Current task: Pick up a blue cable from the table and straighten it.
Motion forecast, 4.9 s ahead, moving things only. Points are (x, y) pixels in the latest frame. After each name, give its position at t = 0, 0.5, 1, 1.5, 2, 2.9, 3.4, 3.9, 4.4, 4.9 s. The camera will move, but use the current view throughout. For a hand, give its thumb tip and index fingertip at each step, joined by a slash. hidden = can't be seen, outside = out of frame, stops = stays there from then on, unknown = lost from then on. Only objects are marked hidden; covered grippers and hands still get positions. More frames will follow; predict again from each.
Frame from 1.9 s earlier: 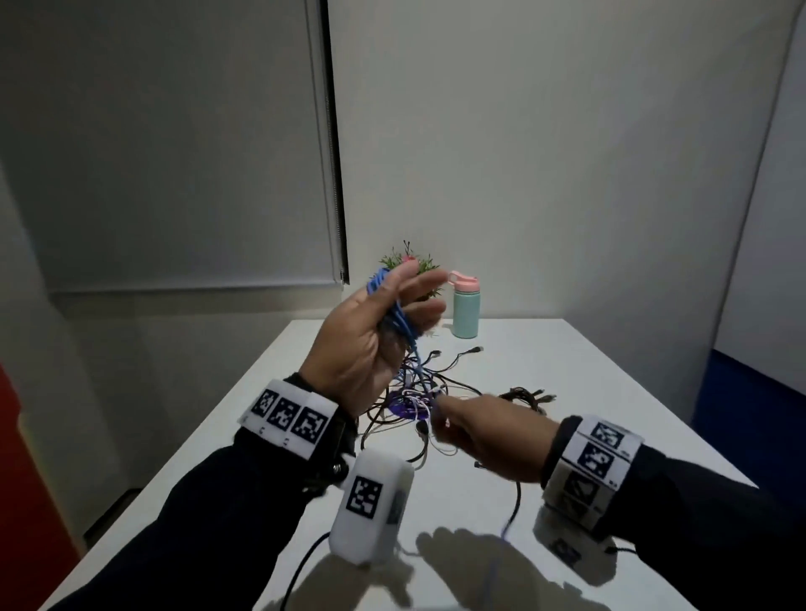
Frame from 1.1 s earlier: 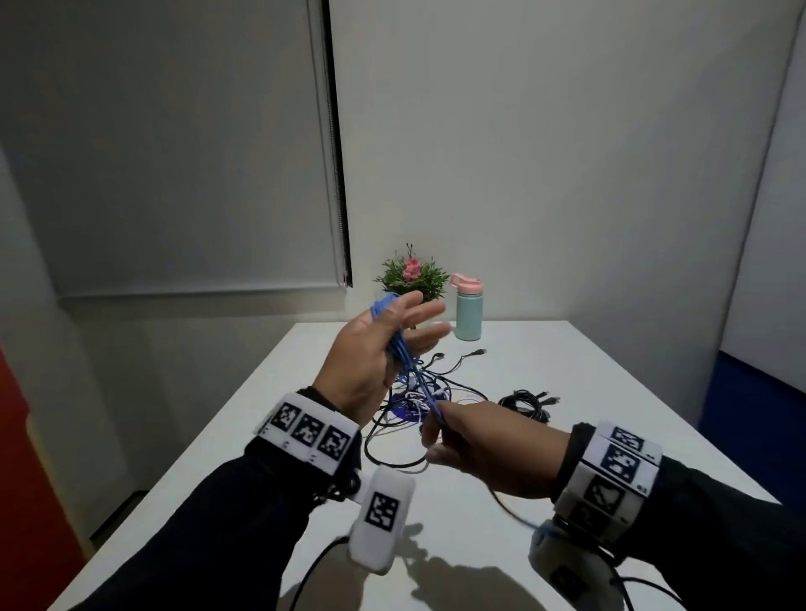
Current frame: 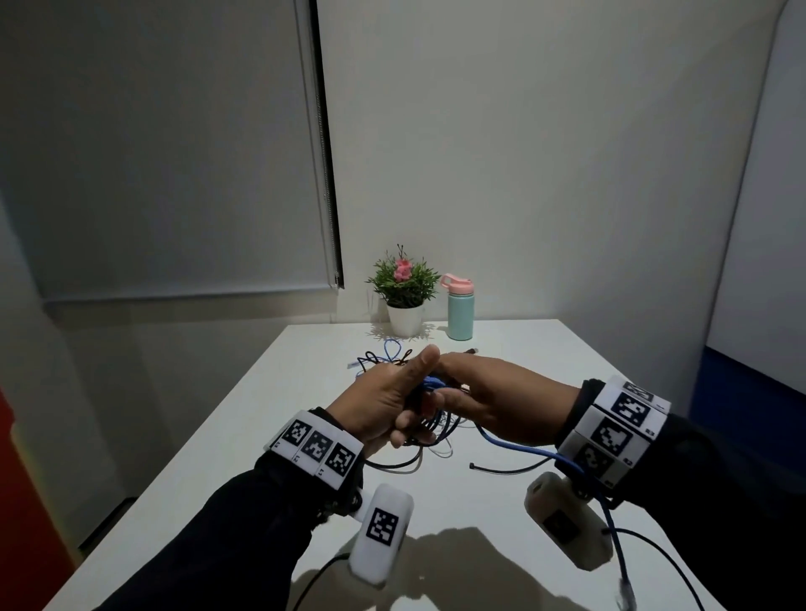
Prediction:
blue network cable: (433, 397) (427, 401) (432, 422) (424, 381) (417, 399) (429, 400) (421, 392) (448, 382) (452, 401) (470, 417)
left hand: (432, 343)/(442, 403) (410, 371)/(421, 391) (426, 392)/(417, 409) (423, 354)/(412, 354) (410, 374)/(403, 384) (418, 360)/(421, 387) (406, 355)/(415, 378) (416, 345)/(431, 357) (455, 355)/(485, 388) (455, 368)/(450, 403)
right hand: (431, 391)/(415, 382) (441, 384)/(425, 369) (451, 349)/(448, 356) (447, 384)/(449, 401) (458, 328)/(460, 343) (459, 360)/(477, 382) (465, 350)/(474, 373) (446, 358)/(443, 383) (460, 360)/(471, 390) (471, 367)/(466, 372)

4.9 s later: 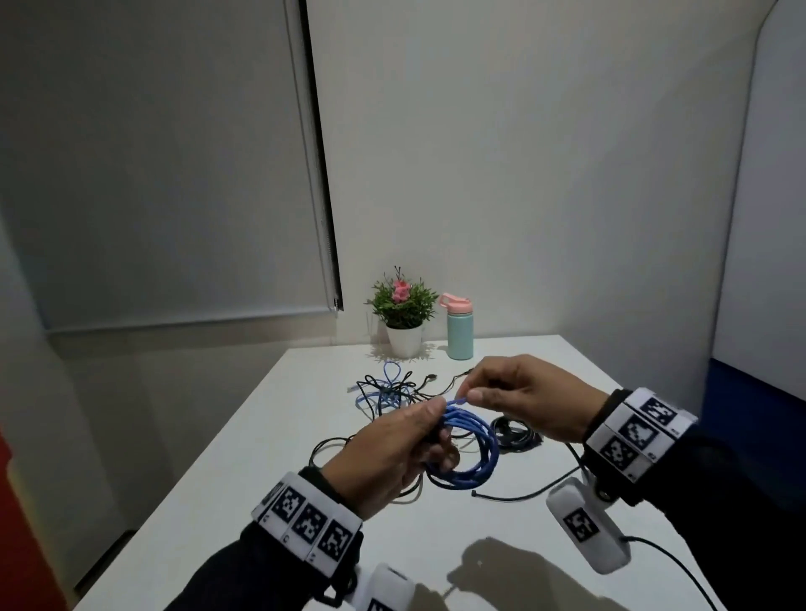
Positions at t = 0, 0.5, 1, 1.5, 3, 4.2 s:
blue network cable: (466, 447) (449, 427) (418, 402) (437, 438) (416, 428) (427, 425)
left hand: (448, 398)/(445, 434) (446, 405)/(443, 399) (431, 394)/(434, 396) (417, 405)/(419, 433) (411, 398)/(413, 409) (414, 388)/(422, 396)
right hand: (465, 394)/(461, 400) (448, 411)/(454, 426) (429, 422)/(430, 420) (433, 387)/(445, 399) (439, 398)/(445, 418) (434, 423)/(436, 418)

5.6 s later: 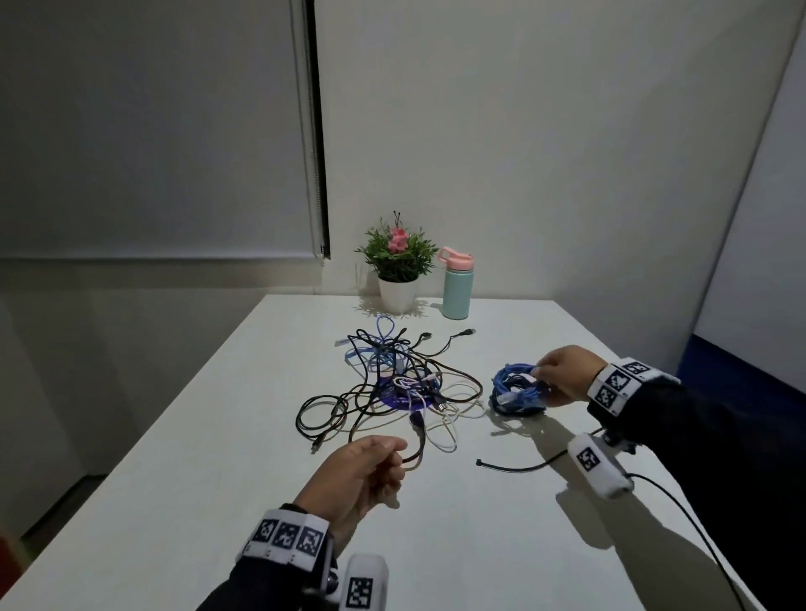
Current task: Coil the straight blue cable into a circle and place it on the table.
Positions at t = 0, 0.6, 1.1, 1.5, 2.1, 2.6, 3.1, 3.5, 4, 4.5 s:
thick black HDMI cable: (435, 384) (395, 361) (448, 345) (473, 311) (410, 264) (454, 311) (459, 285) (457, 300) (406, 325) (424, 325)
left hand: (391, 444)/(405, 451) (382, 441)/(396, 449) (359, 409)/(353, 415) (417, 348)/(422, 348) (356, 263)/(372, 274) (428, 336)/(444, 329) (398, 317)/(396, 333) (442, 323)/(440, 351) (385, 276)/(405, 264) (409, 271)/(451, 264)
right hand: (533, 374)/(539, 378) (436, 331)/(435, 335) (477, 295)/(466, 305) (515, 254)/(502, 262) (499, 298)/(486, 287) (467, 314)/(456, 316) (533, 280)/(527, 281) (471, 305)/(463, 307) (418, 371)/(441, 382) (431, 333)/(425, 342)

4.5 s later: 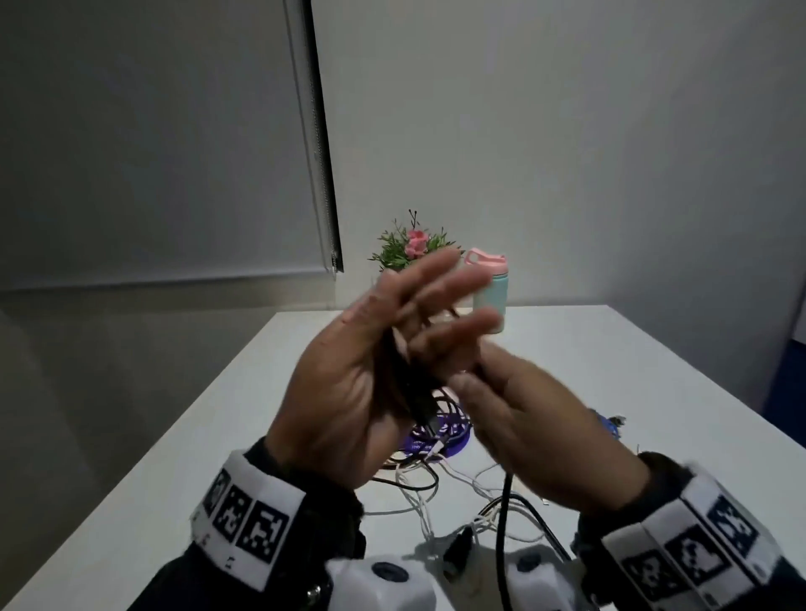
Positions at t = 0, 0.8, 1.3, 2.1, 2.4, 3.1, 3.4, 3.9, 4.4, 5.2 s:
thick black HDMI cable: (413, 380) (468, 330) (391, 361) (456, 397) (442, 360) (467, 407) (480, 399) (460, 343) (317, 316) (421, 330)
left hand: (399, 280)/(468, 264) (432, 347)/(422, 397) (364, 278)/(398, 293) (438, 311)/(449, 386) (407, 316)/(418, 345) (439, 333)/(439, 380) (441, 333)/(452, 376) (412, 308)/(444, 331) (269, 275)/(287, 299) (359, 300)/(378, 341)
right hand: (446, 370)/(438, 382) (523, 328)/(501, 314) (383, 468)/(377, 445) (465, 350)/(445, 354) (485, 354)/(475, 355) (594, 265)/(568, 261) (537, 301)/(505, 311) (426, 398)/(426, 335) (440, 388)/(451, 429) (451, 355)/(434, 376)

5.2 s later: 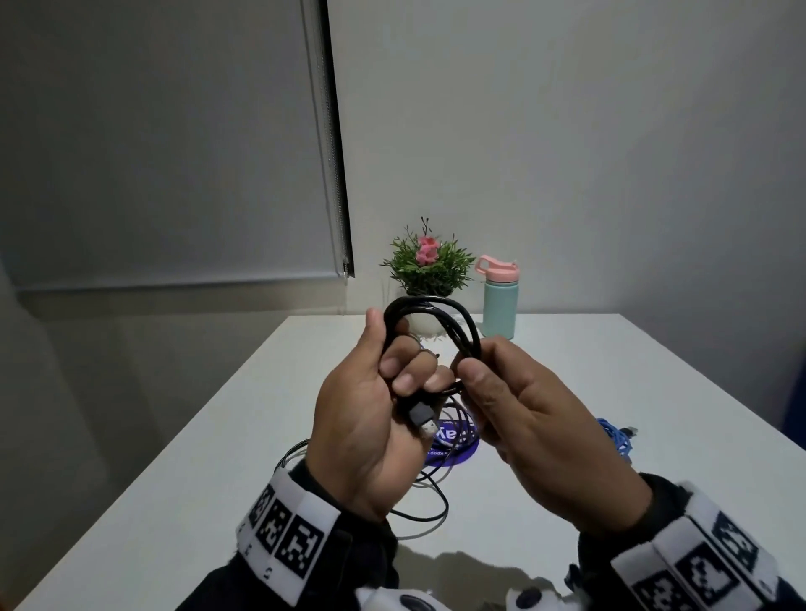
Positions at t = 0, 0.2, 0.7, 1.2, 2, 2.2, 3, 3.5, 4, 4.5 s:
thick black HDMI cable: (433, 338) (451, 344) (474, 421) (463, 411) (474, 392) (488, 390) (445, 350) (446, 352) (536, 401) (562, 473)
left hand: (372, 307)/(391, 348) (396, 313)/(431, 337) (472, 367)/(476, 341) (444, 338)/(432, 391) (446, 344)/(466, 381) (460, 340)/(462, 382) (384, 320)/(407, 344) (406, 319)/(433, 338) (416, 377)/(426, 383) (395, 447)/(405, 457)
right hand: (463, 363)/(446, 384) (488, 355)/(486, 374) (480, 412)/(471, 397) (506, 390)/(512, 407) (448, 415)/(462, 416) (484, 420)/(486, 397) (484, 375)/(461, 343) (480, 368)/(468, 326) (560, 389)/(544, 380) (552, 432)/(547, 423)

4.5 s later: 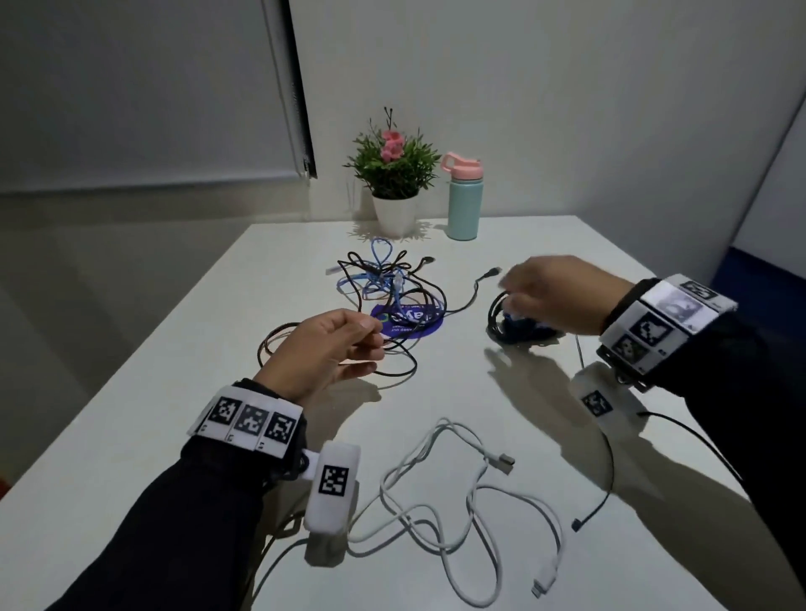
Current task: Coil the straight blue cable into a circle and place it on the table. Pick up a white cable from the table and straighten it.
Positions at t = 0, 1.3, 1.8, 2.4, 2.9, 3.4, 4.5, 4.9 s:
thick black HDMI cable: (510, 321) (561, 341) stops
thin white cable: (456, 510) (385, 317) (379, 341) (418, 370) (427, 361) (427, 368) (412, 229) (442, 208)
left hand: (369, 319)/(378, 327) (308, 292)/(327, 301) (293, 286)/(307, 297) (376, 306)/(387, 327) (438, 374)/(417, 309) (425, 338)/(425, 313) (287, 244)/(310, 234) (304, 242)/(326, 236)
right hand: (504, 301)/(501, 295) (601, 269)/(609, 287) (547, 312)/(551, 336) (440, 383)/(435, 368) (452, 359)/(454, 348) (449, 372)/(455, 365) (500, 227)/(497, 221) (521, 219)/(524, 218)

